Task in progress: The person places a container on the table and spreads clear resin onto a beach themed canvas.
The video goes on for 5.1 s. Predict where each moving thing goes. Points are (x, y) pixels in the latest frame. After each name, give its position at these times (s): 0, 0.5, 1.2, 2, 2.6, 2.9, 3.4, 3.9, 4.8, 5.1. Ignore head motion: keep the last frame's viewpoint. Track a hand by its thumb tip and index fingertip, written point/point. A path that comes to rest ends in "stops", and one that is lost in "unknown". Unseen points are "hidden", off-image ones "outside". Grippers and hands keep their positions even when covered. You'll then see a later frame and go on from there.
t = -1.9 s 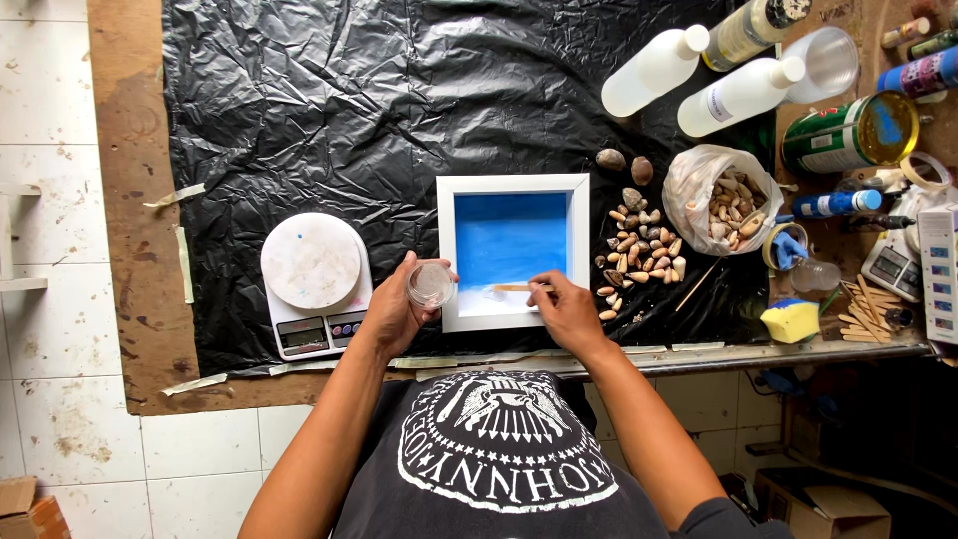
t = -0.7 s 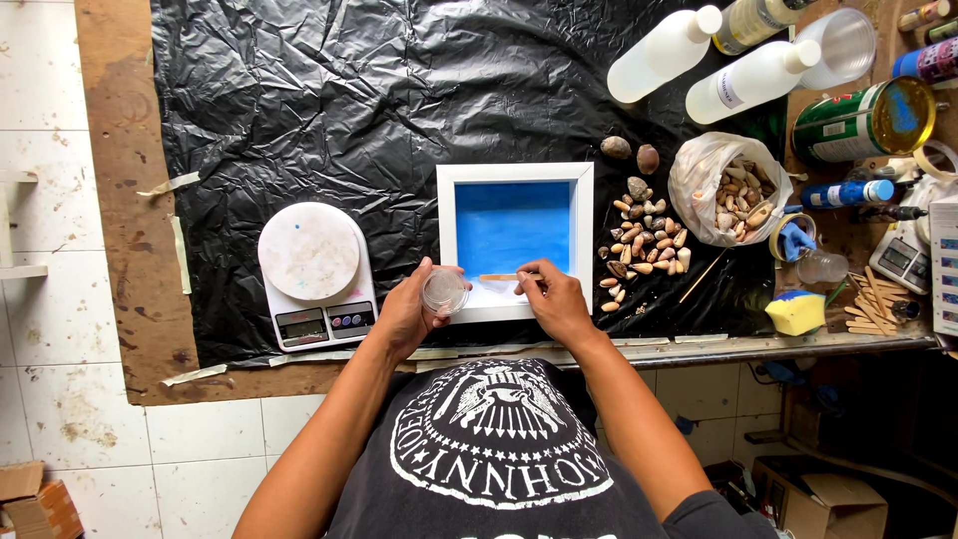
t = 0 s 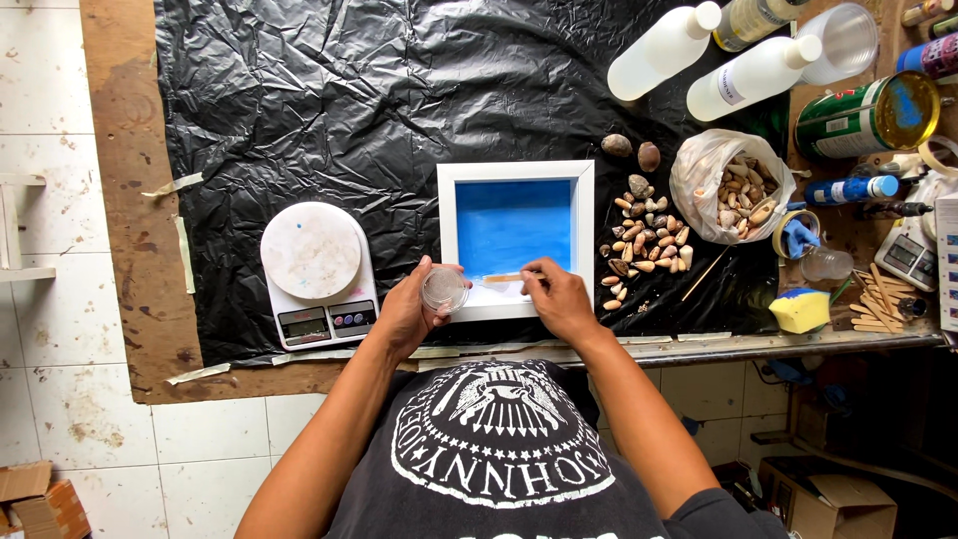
wooden craft stick: (507, 277) (503, 275) (492, 277) (487, 276) (492, 275) (499, 274) (484, 273) (527, 271) (506, 284) (511, 276)
right hand: (528, 274)/(522, 272) (519, 271)/(515, 271) (510, 274)/(506, 273) (502, 271)/(499, 272) (506, 272)/(504, 271) (515, 271)/(514, 269) (501, 269)/(498, 268) (538, 266)/(538, 263) (530, 276)/(522, 273) (532, 272)/(524, 269)

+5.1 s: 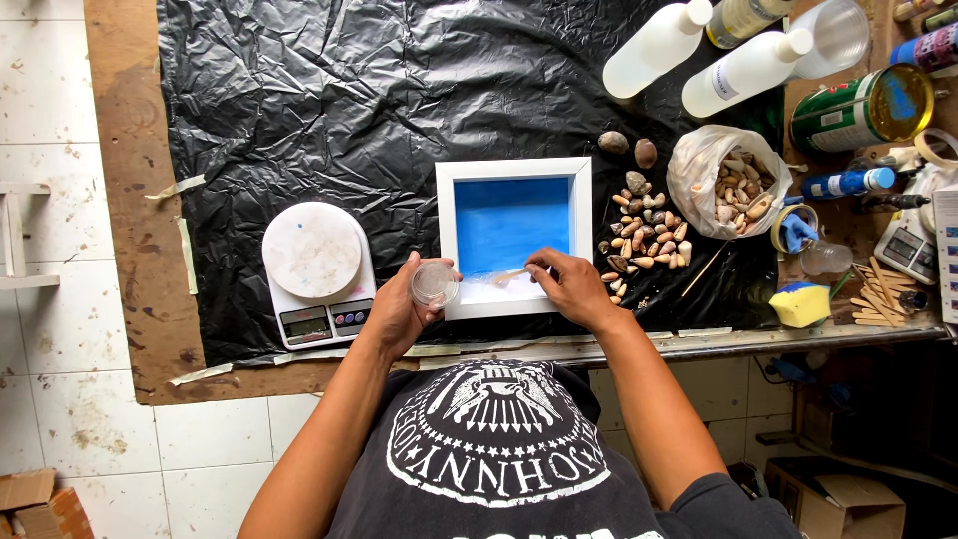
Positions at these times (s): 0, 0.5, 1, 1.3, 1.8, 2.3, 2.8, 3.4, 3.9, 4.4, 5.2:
wooden craft stick: (512, 274) (509, 279) (505, 283) (504, 280) (506, 275) (495, 282) (512, 269) (517, 271) (503, 274) (500, 274) (492, 280)
right hand: (532, 270)/(525, 267) (528, 269)/(521, 268) (523, 272)/(515, 272) (523, 270)/(516, 268) (523, 267)/(516, 265) (515, 271)/(508, 268) (528, 263)/(525, 263) (534, 262)/(532, 260) (523, 264)/(523, 264) (518, 265)/(515, 264) (513, 271)/(505, 269)

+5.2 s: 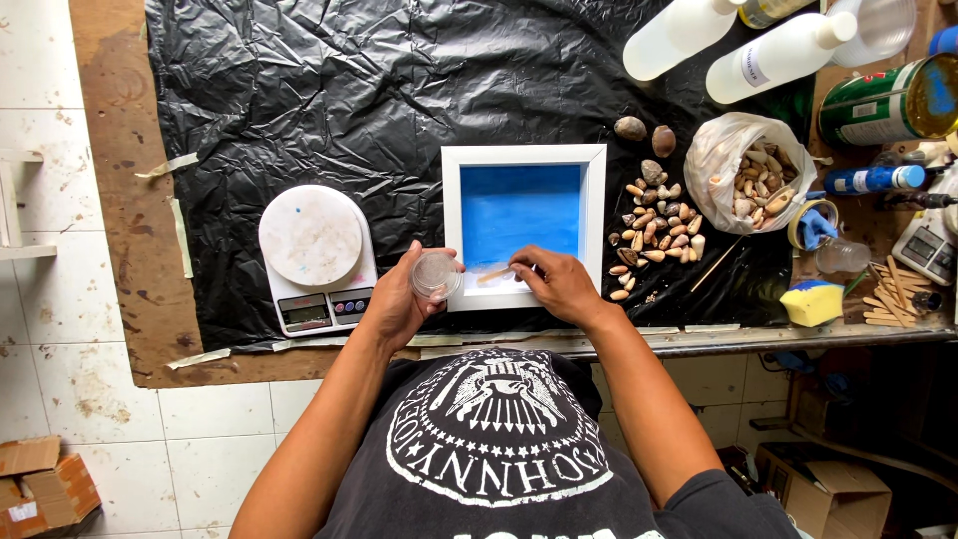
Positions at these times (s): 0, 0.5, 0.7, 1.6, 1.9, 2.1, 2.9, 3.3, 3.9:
right hand: (519, 265)/(511, 263) (520, 269)/(512, 267) (518, 268)/(510, 266) (533, 260)/(529, 258) (518, 265)/(514, 265) (518, 265)/(511, 263) (517, 259)/(513, 256) (516, 258)/(507, 258) (536, 245)/(527, 246)

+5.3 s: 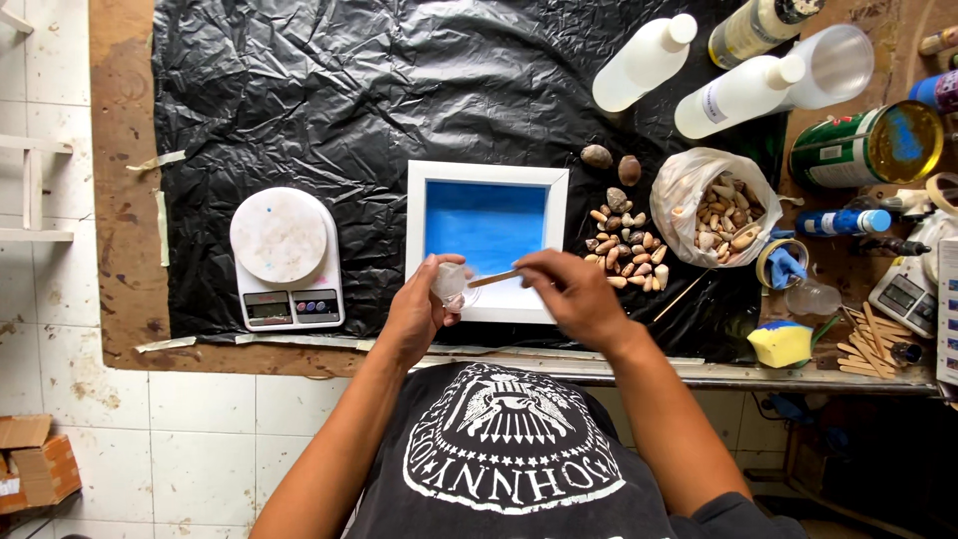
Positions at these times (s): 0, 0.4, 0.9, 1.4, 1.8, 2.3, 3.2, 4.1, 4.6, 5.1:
small clear plastic cup: (454, 284) (467, 283) (453, 282) (452, 280) (462, 283) (471, 291) (427, 286) (424, 295) stops
left hand: (431, 255)/(461, 257) (450, 259)/(476, 261) (428, 253)/(458, 256) (426, 252)/(454, 253) (439, 254)/(461, 257) (450, 260)/(468, 266) (406, 264)/(437, 264) stops
right hand: (529, 268)/(514, 262) (517, 272)/(506, 273) (537, 274)/(529, 273) (519, 285)/(513, 284) (516, 293)/(508, 293) (501, 283)/(500, 286) (510, 272)/(507, 268) (509, 269)/(506, 265) (520, 266)/(519, 260) (510, 261)/(506, 258)

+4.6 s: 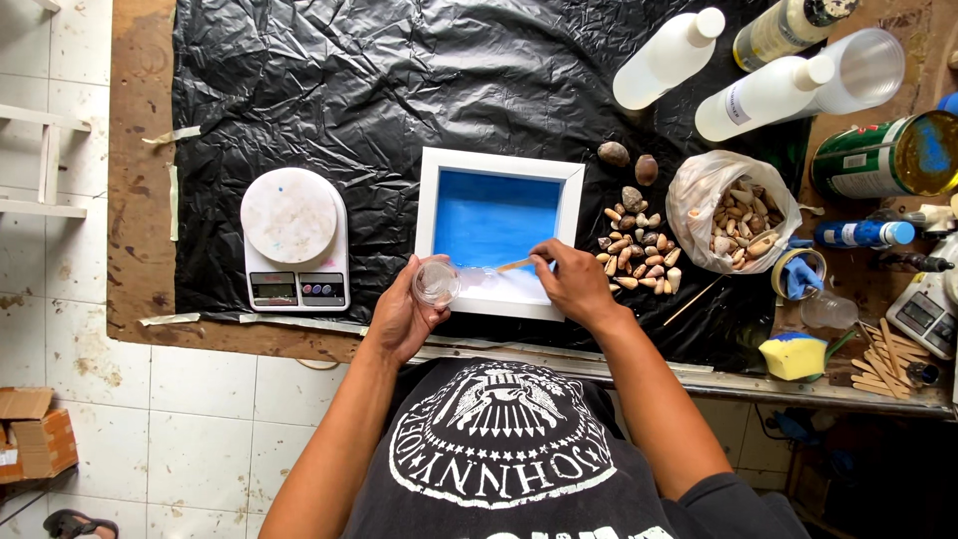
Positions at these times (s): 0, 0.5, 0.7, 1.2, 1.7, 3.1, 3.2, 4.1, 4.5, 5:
wooden craft stick: (518, 264) (501, 258) (517, 266) (507, 264) (497, 273) (484, 268) (484, 268) (478, 276) (494, 275) (498, 277)
right hand: (531, 259)/(531, 253) (522, 254)/(517, 251) (536, 262)/(532, 256) (531, 250)/(520, 250) (515, 254)/(507, 251) (502, 259)/(495, 261) (506, 251)/(499, 252) (496, 263)/(492, 266) (512, 258)/(509, 260) (515, 259)/(513, 269)

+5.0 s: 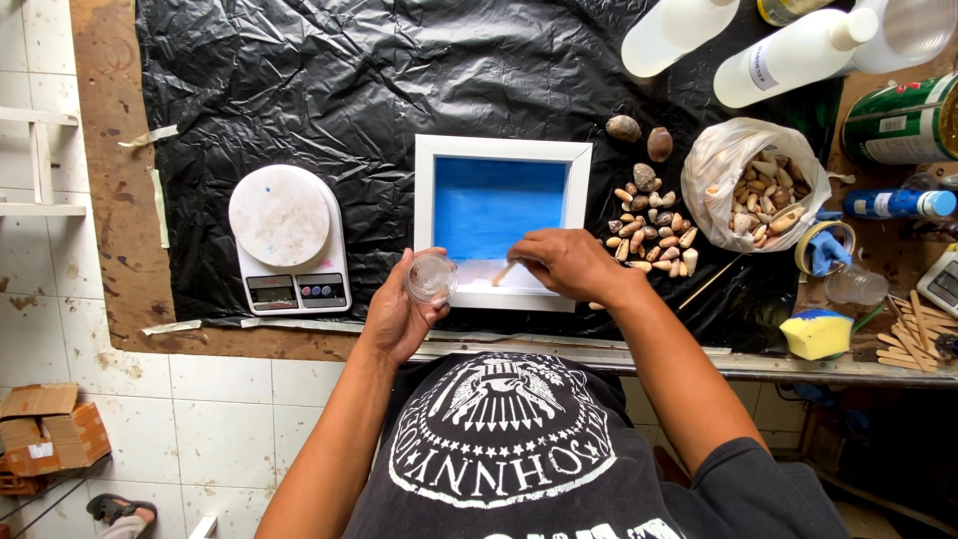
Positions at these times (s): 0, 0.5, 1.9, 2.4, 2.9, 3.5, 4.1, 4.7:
small clear plastic cup: (430, 277) (434, 275) (486, 274) (486, 270) (474, 275) (469, 274) (463, 273) (458, 272)
wooden craft stick: (503, 274) (511, 276) (517, 254) (522, 271) (521, 266) (525, 254) (522, 253) (506, 265)
left hand: (408, 250)/(445, 250) (412, 249)/(449, 248) (462, 241)/(494, 245) (470, 244)/(498, 247) (447, 249)/(478, 250) (442, 248)/(475, 247) (439, 247)/(472, 247) (432, 247)/(466, 247)
right hand: (520, 255)/(518, 265) (524, 260)/(527, 267) (548, 255)/(534, 250) (555, 257)/(542, 257) (547, 263)/(535, 261) (542, 251)/(534, 248) (539, 239)/(535, 241) (522, 246)/(522, 251)

